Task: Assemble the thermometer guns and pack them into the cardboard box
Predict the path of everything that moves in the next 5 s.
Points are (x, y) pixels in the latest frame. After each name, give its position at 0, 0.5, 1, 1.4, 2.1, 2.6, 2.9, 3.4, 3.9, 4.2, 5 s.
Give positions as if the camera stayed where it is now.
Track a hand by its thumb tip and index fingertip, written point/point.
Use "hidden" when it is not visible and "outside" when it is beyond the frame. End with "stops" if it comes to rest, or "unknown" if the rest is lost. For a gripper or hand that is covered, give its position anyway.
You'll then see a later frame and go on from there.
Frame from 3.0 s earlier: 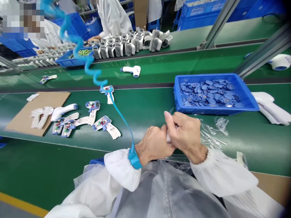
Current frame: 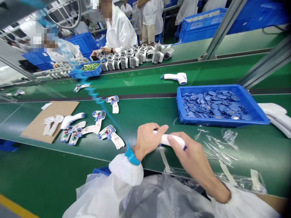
white thermometer gun: (169, 139) (147, 132) (161, 76) stops
thermometer gun body with circuit board: (114, 104) (114, 104) (128, 110) (144, 117) (189, 135) (190, 138) (192, 142) (184, 147) (175, 151) (175, 150) (161, 127)
white thermometer cover shell: (276, 114) (276, 114) (276, 114) (276, 114) (276, 114) (246, 124) (223, 131) (188, 142) (175, 149) (174, 147) (161, 124)
left hand: (164, 127)/(159, 136) (149, 112)/(145, 123) unknown
right hand: (169, 136)/(168, 140) (151, 134)/(151, 135) (154, 121)/(155, 120) (143, 122)/(144, 127) (232, 140)/(230, 146) unknown

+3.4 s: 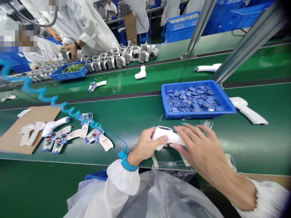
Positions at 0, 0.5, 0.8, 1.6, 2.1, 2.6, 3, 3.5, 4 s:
thermometer gun body with circuit board: (167, 142) (158, 146) (158, 144) (146, 125) (149, 128) (153, 129) (156, 136) (163, 137) (153, 139)
white thermometer cover shell: (169, 136) (156, 144) (155, 143) (145, 120) (147, 125) (152, 126) (156, 133) (162, 135) (152, 137)
small blue battery cap: hidden hidden hidden hidden (156, 115) hidden hidden hidden (164, 147)
left hand: (170, 138)/(167, 134) (165, 146)/(165, 142) (166, 145)/(161, 141) (150, 128)/(147, 124) (156, 126)/(154, 131) (159, 131)/(157, 130) (163, 135)/(160, 130) (166, 138)/(162, 134) (150, 121)/(147, 129)
right hand: (175, 143)/(174, 131) (150, 122)/(162, 137) (157, 117)/(160, 133) (168, 98)/(167, 98) (162, 118)/(158, 116) (159, 126)/(156, 122) (162, 130)/(160, 127) (168, 133)/(167, 131) (156, 134)/(153, 139)

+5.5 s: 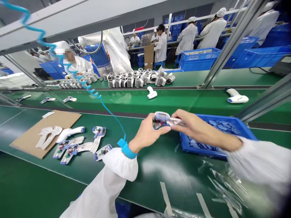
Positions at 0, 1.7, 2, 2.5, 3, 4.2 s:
thermometer gun body with circuit board: (165, 121) (189, 185) (188, 193) (178, 197) (174, 183) (185, 184)
white thermometer cover shell: hidden hidden (181, 175) (174, 178) (171, 170) (171, 161)
left hand: (167, 127)/(160, 119) (181, 168)/(178, 168) (187, 184)/(181, 173) (181, 187)/(181, 182) (179, 181)/(171, 177) (182, 163)/(181, 155)

